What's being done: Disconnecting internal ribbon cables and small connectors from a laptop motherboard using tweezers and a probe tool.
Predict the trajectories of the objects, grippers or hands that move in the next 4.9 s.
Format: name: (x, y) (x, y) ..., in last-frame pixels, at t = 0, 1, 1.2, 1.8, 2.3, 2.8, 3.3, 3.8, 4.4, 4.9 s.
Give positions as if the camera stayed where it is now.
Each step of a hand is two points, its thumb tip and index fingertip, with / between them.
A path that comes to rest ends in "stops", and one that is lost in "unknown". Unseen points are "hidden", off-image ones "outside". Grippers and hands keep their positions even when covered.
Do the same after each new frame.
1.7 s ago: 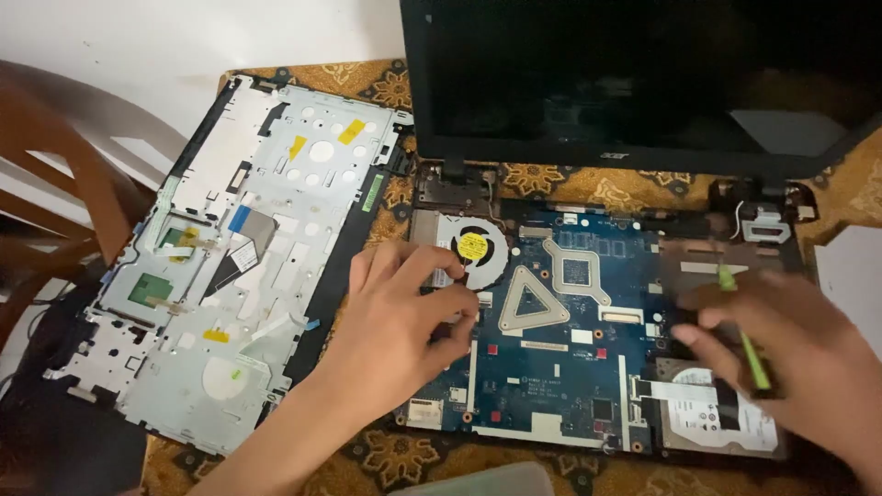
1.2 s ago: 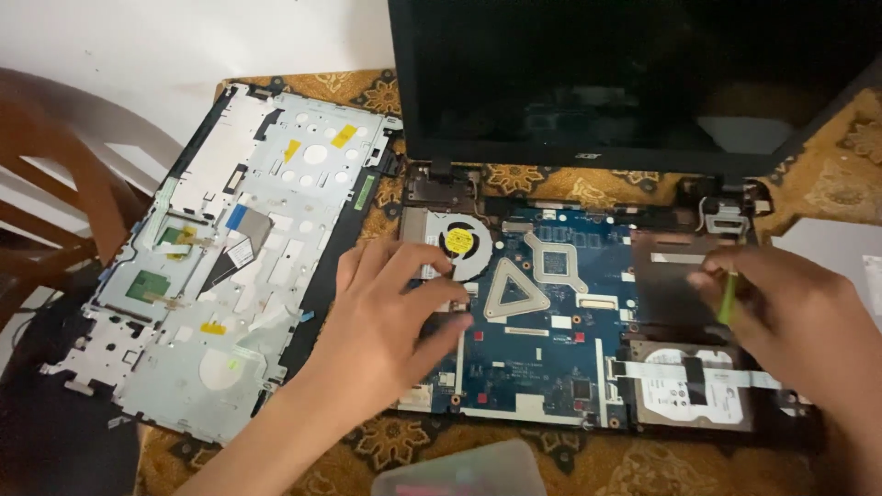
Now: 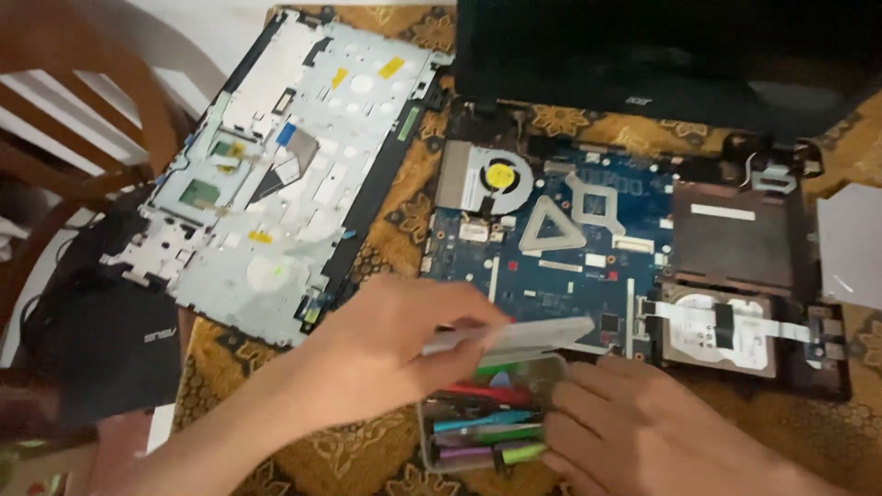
clear plastic tool case: (493, 406) (510, 354) (507, 317) (498, 259) (492, 260) (499, 269) (492, 266) (493, 264) (493, 249) (498, 263)
lime green screwdriver: (524, 452) (453, 219) (453, 219) (453, 219) (453, 219) (453, 219) (453, 219) (453, 219) (453, 219) (490, 213)
metal tweezers: hidden (474, 296) (474, 296) (474, 296) (474, 296) (474, 296) (485, 299) (706, 260) (661, 257) (591, 325)
red screwdriver: (485, 393) (485, 393) (485, 393) (485, 393) (481, 261) (500, 267) stops
left hand: (483, 344)/(512, 325) (521, 247)/(523, 257) (520, 201)/(523, 207) (504, 142)/(502, 152) (508, 160)/(511, 172) (459, 245)/(456, 159) (457, 240)/(453, 171) (446, 232)/(445, 174) (445, 214)/(412, 237) (455, 246)/(447, 223)
right hand: (533, 452)/(564, 450) (529, 377)/(520, 338) (515, 325)/(505, 301) (501, 262)/(490, 245) (499, 309)/(501, 297) (534, 307)/(551, 301) (545, 317)/(547, 305) (757, 266)/(768, 277) (661, 259)/(654, 291) (555, 304)/(598, 295)

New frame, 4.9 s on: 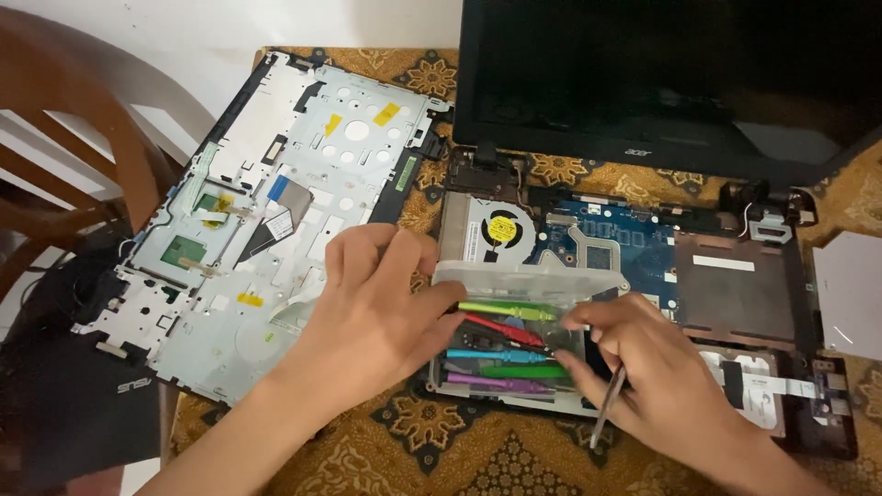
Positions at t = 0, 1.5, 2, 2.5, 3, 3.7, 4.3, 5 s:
clear plastic tool case: (510, 342) (518, 338) (518, 336) (519, 338) (523, 337) (526, 337) stops
lime green screwdriver: (510, 311) (516, 369) stops
metal tweezers: (608, 404) (584, 424) (585, 389) (592, 375) (584, 411) (594, 429) (594, 416) (599, 388)
blue screwdriver: (499, 355) (499, 355) (500, 346) (517, 351) stops
red screwdriver: (504, 329) (504, 329) (504, 329) (504, 329) (514, 324) (550, 331) stops
left hand: (460, 314)/(453, 292) (461, 324)/(451, 322) (481, 355)/(469, 334) (461, 323)/(468, 315) (454, 312)/(465, 309) (464, 315)/(452, 316) (478, 320)/(481, 308) (485, 331)/(497, 312)
right hand: (563, 366)/(609, 361) (559, 369)/(602, 385) (560, 378)/(567, 361) (566, 370)/(576, 360) (555, 369)/(591, 384) (553, 382)/(593, 399) (555, 383)/(581, 384) (565, 373)/(578, 363)

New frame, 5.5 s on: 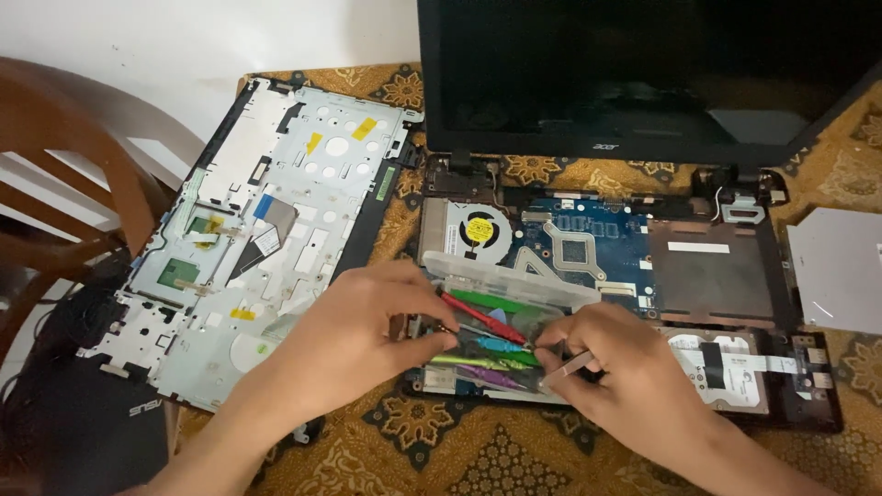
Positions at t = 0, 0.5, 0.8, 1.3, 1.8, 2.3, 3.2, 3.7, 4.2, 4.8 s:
clear plastic tool case: (488, 335) (491, 333) (496, 331) (497, 328) (496, 329) (498, 327) (495, 329) (495, 327) (496, 325) (495, 318)
metal tweezers: (568, 369) (563, 373) (585, 344) (603, 327) (625, 306) (600, 347) (553, 422) (567, 398) (575, 390) (544, 434)
blue screwdriver: (493, 344) (482, 335) (496, 330) (487, 325) (480, 308) (492, 304) stops
left hand: (456, 342)/(459, 328) (470, 346)/(469, 311) (453, 321)/(453, 316) (458, 332)/(459, 309) (466, 339)/(474, 325) (476, 333)/(466, 331) (451, 337)/(449, 341) (462, 330)/(463, 332) (461, 327)/(464, 326) (462, 322)/(463, 332)
right hand: (544, 367)/(552, 349) (564, 355)/(570, 367) (569, 353)/(578, 340) (554, 334)/(592, 342) (554, 336)/(604, 342) (548, 352)/(596, 345) (519, 385)/(557, 389) (534, 369)/(569, 364) (548, 370)/(585, 368) (542, 367)/(570, 360)

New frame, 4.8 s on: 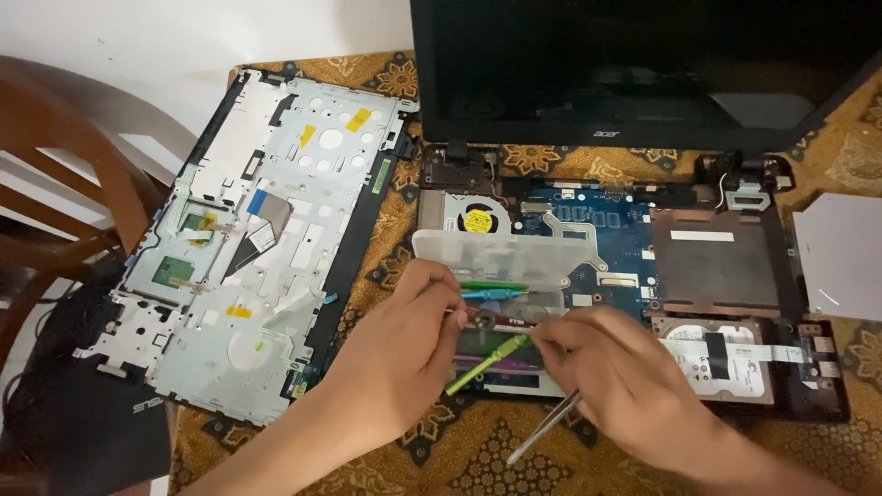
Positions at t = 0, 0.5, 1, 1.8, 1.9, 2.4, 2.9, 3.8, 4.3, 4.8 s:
clear plastic tool case: (493, 311) (492, 311) (493, 311) (493, 315) (492, 315) (490, 317) (492, 316) (493, 313) (492, 322) (496, 330)
metal tweezers: (544, 428) (542, 441) (563, 440) (764, 310) (819, 276) (740, 218) (684, 231) (688, 255) (710, 309) (675, 287)
thin metal probe: (510, 329) (506, 341) (516, 345) (582, 323) (631, 313) (652, 258) (631, 283) (634, 283) (623, 292) (615, 305)
left hand: (460, 316)/(462, 326) (461, 311)/(461, 326) (465, 313)/(462, 321) (473, 330)/(469, 314) (478, 347)/(469, 315) (469, 333)/(469, 296) (447, 303)/(467, 298) (468, 323)/(473, 306) (499, 389)/(474, 266) (490, 374)/(478, 334)
right hand: (542, 360)/(571, 353) (533, 368)/(548, 361) (537, 373)/(546, 361) (625, 341)/(679, 348) (666, 308)/(756, 328) (641, 270)/(677, 291) (593, 302)/(647, 293) (593, 306)/(647, 300) (614, 304)/(664, 323) (585, 337)/(620, 351)

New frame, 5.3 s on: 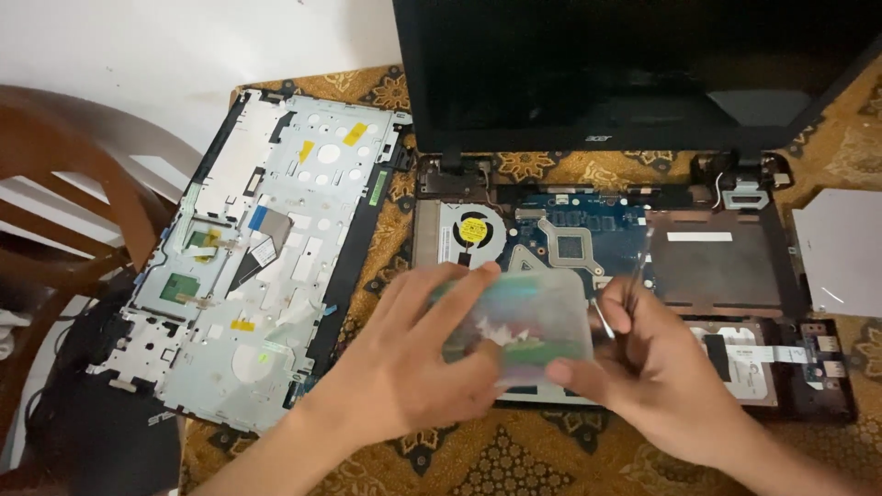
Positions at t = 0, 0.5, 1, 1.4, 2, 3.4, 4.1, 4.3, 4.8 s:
clear plastic tool case: (513, 327) (534, 322) (532, 320) (533, 324) (736, 247) (746, 257) stops
metal tweezers: (638, 273) (646, 250) (650, 239) (644, 245) outside (496, 295) (422, 296) (386, 287) (371, 245)
thin metal probe: (604, 322) (624, 328) (638, 332) (635, 341) (875, 253) hidden (634, 337) (669, 312) (664, 311)
left hand: (503, 367)/(474, 357) (543, 372)/(564, 335) (522, 371)/(532, 339) (529, 369)/(529, 341) (473, 313)/(472, 268) (475, 315)/(486, 281) (401, 260)/(435, 294) (379, 242)/(398, 280) (373, 238)/(414, 240)
right hand: (559, 367)/(616, 337) (573, 325)/(606, 314) (589, 313)/(633, 302) (587, 322)/(633, 315) (802, 265)/(874, 271) (524, 314)/(515, 318) (632, 301)/(573, 293) (662, 298)/(614, 250) (656, 291)/(595, 321)

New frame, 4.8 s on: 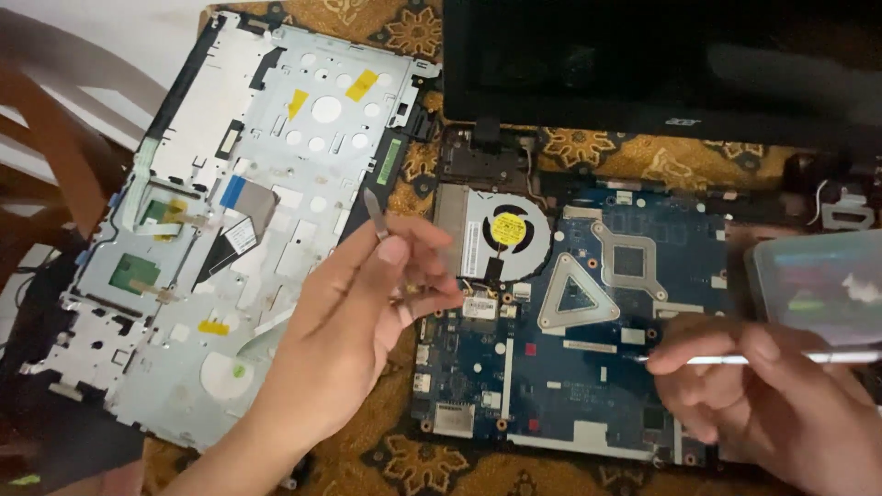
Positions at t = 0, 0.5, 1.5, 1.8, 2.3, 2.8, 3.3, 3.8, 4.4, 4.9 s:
metal tweezers: (387, 255) (404, 231) (362, 272) (389, 288) (396, 328) stops
thin metal probe: (751, 358) (711, 362) (588, 311) (559, 320) (551, 400) (545, 403) (553, 401) stops
left hand: (392, 247)/(447, 249) (399, 259)/(444, 258) (351, 304)/(387, 326) (378, 306)/(425, 290) (407, 338)/(420, 324) stops
right hand: (743, 330)/(653, 353) (694, 368)/(680, 350) (557, 300)/(547, 309) (508, 319)/(512, 312) (522, 396)/(519, 380) (531, 412)/(514, 380) (544, 416)/(522, 379) (538, 416)/(520, 378) (537, 409)/(519, 373) (532, 401)/(520, 371)

